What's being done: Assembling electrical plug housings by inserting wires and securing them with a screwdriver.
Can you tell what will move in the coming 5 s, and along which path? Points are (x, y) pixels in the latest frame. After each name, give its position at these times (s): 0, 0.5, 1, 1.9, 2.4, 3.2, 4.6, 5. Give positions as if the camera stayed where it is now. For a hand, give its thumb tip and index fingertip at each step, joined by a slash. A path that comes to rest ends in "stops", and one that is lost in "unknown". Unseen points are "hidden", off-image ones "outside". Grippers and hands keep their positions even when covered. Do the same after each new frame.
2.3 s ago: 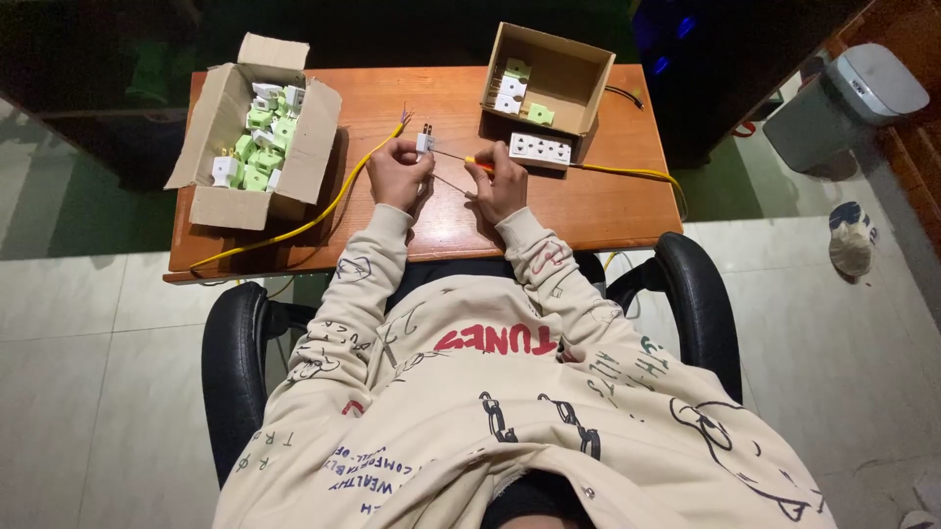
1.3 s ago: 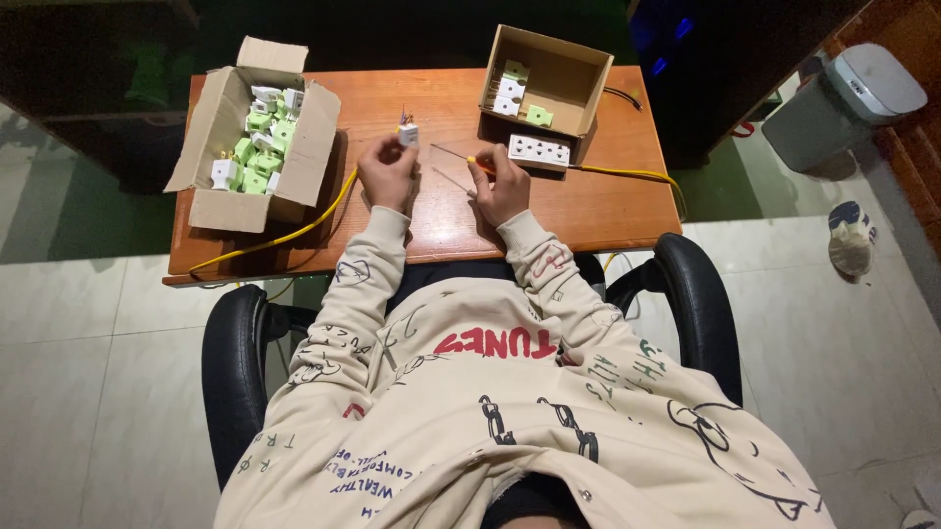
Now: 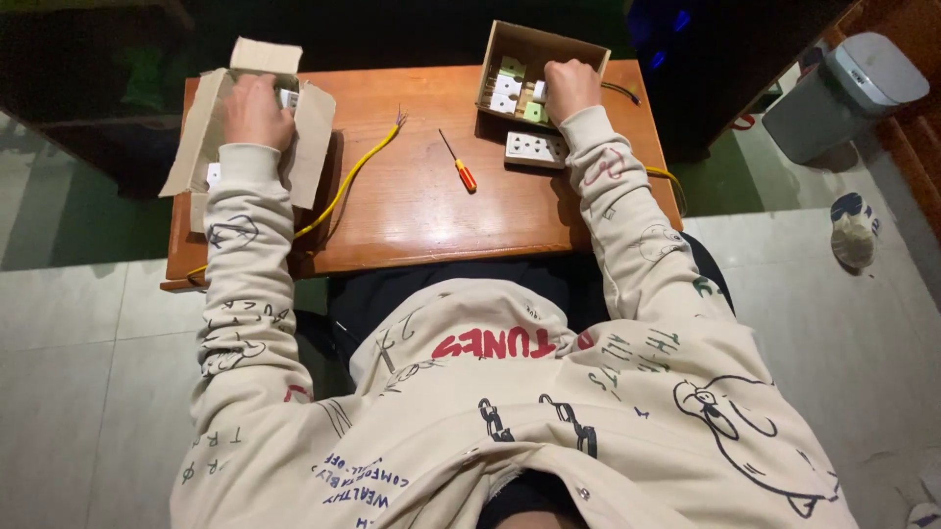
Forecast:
white two-pin plug: hidden (281, 89) (253, 68) (291, 74) (288, 115) (317, 91) (420, 158) (419, 158)
black computer mouse: hidden hidden hidden outside (601, 113) stops
left hand: (286, 106)/(273, 87) (280, 97)/(275, 78) (249, 75)/(242, 60) (292, 89)/(289, 76) (290, 124)/(280, 97) (334, 102)/(322, 97) (429, 170)/(418, 150) (428, 171)/(418, 152)

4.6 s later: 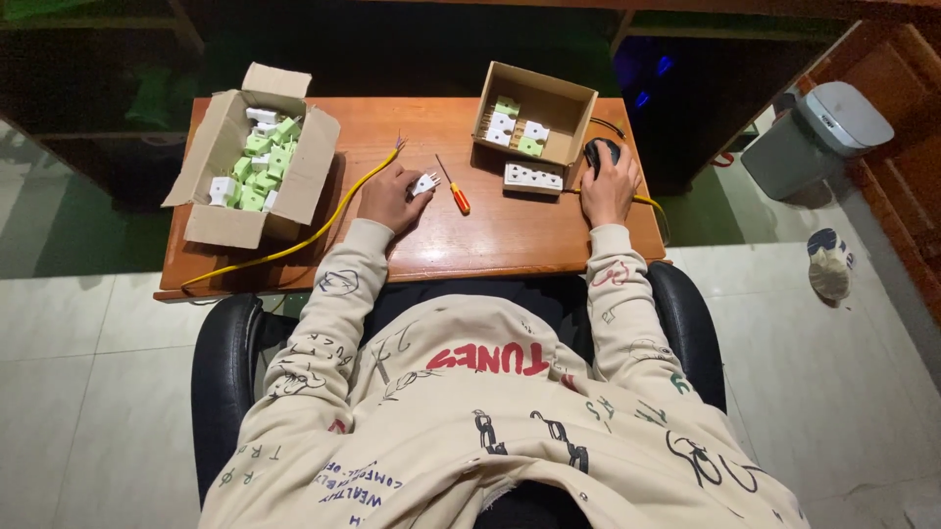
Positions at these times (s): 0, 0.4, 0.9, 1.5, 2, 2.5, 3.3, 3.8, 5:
white two-pin plug: (423, 184) (423, 184) (423, 184) (422, 183) (423, 183) (422, 183) (418, 173) (417, 172) (403, 160)
left hand: (432, 196)/(422, 177) (431, 197)/(422, 178) (431, 196)/(422, 178) (432, 196)/(421, 178) (431, 196)/(422, 177) (431, 193)/(421, 176) (419, 176)/(418, 171) (419, 175)/(418, 169) (407, 170)/(409, 154)
right hand: (591, 168)/(597, 141) (586, 165)/(594, 138) (592, 163)/(607, 133) (577, 161)/(588, 135) (576, 162)/(586, 135) (585, 163)/(601, 136) (593, 167)/(608, 140) (596, 167)/(605, 142) (503, 196)/(496, 183)

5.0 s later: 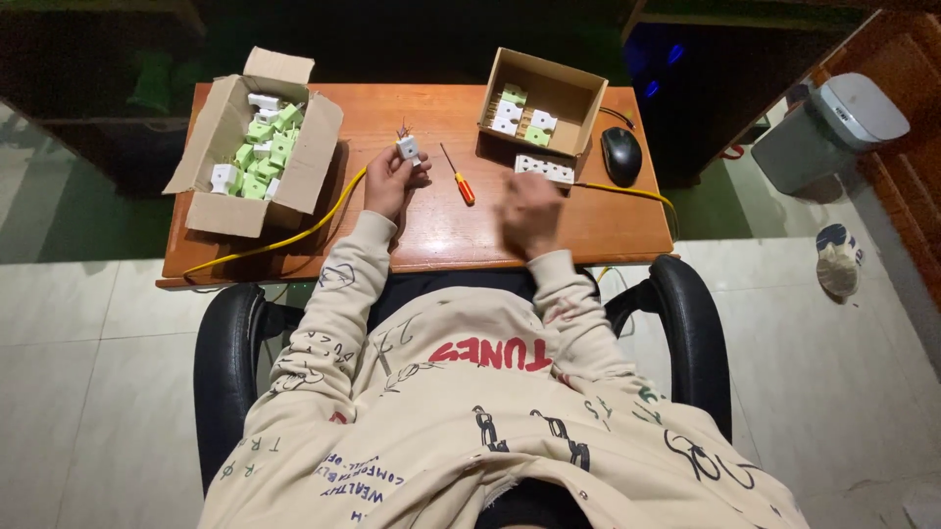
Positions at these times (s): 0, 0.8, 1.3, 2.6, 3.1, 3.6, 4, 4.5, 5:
white two-pin plug: (407, 148) (419, 149) (422, 151) (435, 164) stops
red and yellow screwdriver: (457, 175) (475, 166) (467, 174) (479, 179) stops
left hand: (411, 158)/(413, 142) (441, 160)/(428, 145) (435, 160)/(427, 148) (447, 176)/(436, 166) stops
right hand: (508, 186)/(502, 173) (497, 170)/(482, 166) (479, 175)/(471, 172) (481, 178)/(488, 153) (481, 173)/(487, 161) (487, 173)/(492, 145) (482, 178)/(496, 139) (484, 173)/(489, 147) (490, 171)/(488, 148)

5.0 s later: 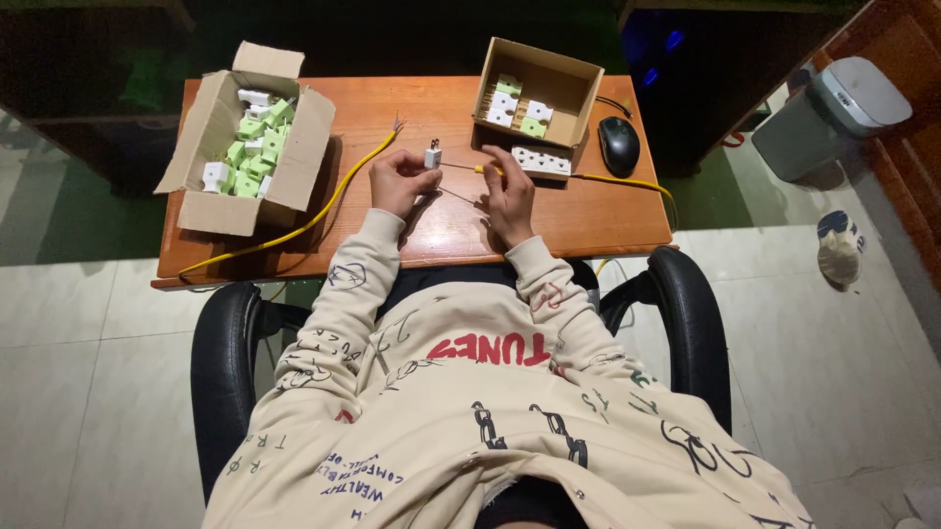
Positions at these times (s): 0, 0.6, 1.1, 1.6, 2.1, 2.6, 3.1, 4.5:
white two-pin plug: (432, 157) (431, 156) (428, 153) (417, 143) (416, 141) (425, 145) (425, 147) (435, 152)
red and yellow screwdriver: (476, 169) (474, 170) (472, 152) (458, 141) (531, 72) (621, 115) (639, 95) (468, 171)
left hand: (444, 169)/(429, 157) (441, 166)/(427, 154) (440, 165)/(425, 154) (430, 155)/(415, 145) (428, 156)/(415, 145) (426, 156)/(417, 139) (427, 157)/(418, 143) (440, 161)/(431, 146)
right hand: (486, 163)/(484, 141) (475, 173)/(481, 137) (472, 156)/(484, 129) (467, 149)/(452, 129) (519, 69)/(515, 73) (627, 122)/(617, 109) (640, 103)/(635, 93) (465, 171)/(463, 153)

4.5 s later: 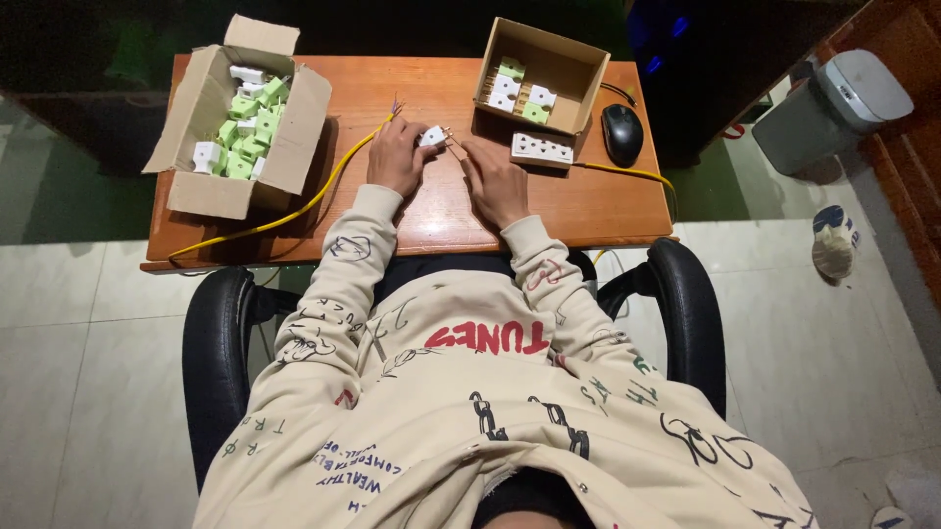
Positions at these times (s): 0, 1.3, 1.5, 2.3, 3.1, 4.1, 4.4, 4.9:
white two-pin plug: (432, 137) (425, 145) (413, 146) (436, 144) (437, 147) (444, 147) (443, 142) (437, 139)
red and yellow screwdriver: (466, 157) (460, 152) (448, 141) (461, 150) (478, 131) (466, 168) (467, 164) (472, 158)
left hand: (437, 147)/(428, 130) (431, 157)/(420, 141) (419, 157)/(405, 142) (439, 155)/(432, 138) (406, 159)/(392, 137) (452, 147)/(447, 140) (449, 139)/(444, 136) (449, 154)/(443, 150)
right hand: (463, 157)/(461, 139) (457, 158)/(454, 149) (447, 137)/(444, 132) (462, 149)/(451, 134) (460, 137)/(469, 114) (464, 175)/(468, 168) (466, 173)/(469, 164) (472, 167)/(475, 157)

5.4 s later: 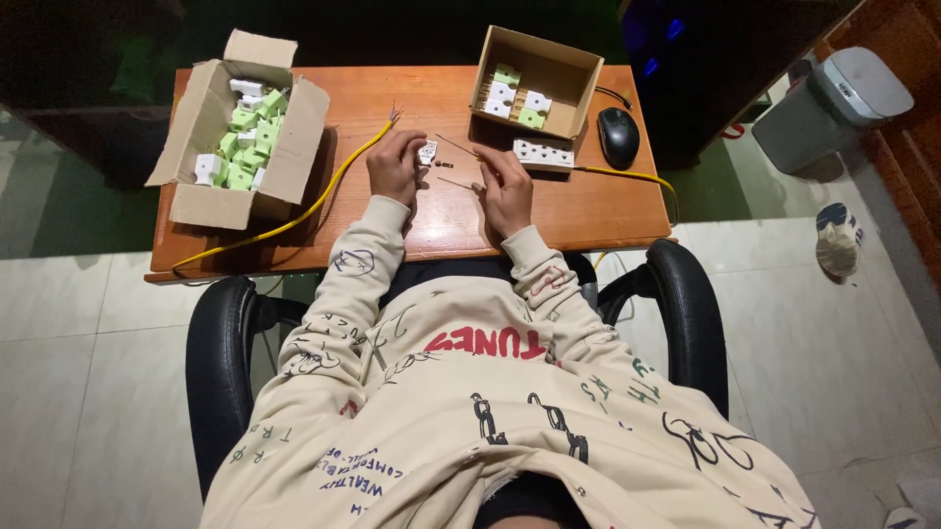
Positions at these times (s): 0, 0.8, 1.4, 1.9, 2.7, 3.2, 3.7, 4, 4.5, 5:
left hand: (425, 134)/(426, 136) (424, 139)/(426, 130) (443, 156)/(442, 144) (441, 157)/(438, 145) (447, 166)/(445, 152) (443, 164)/(440, 150) (443, 167)/(440, 152) (441, 165)/(438, 150) (442, 166)/(438, 150) (403, 137)/(409, 97)
right hand: (483, 160)/(473, 146) (478, 164)/(464, 155) (491, 157)/(482, 153) (483, 165)/(485, 134) (486, 163)/(490, 131) (486, 165)/(491, 129) (484, 165)/(488, 131) (479, 164)/(488, 129) (474, 166)/(481, 136) (484, 161)/(492, 132)

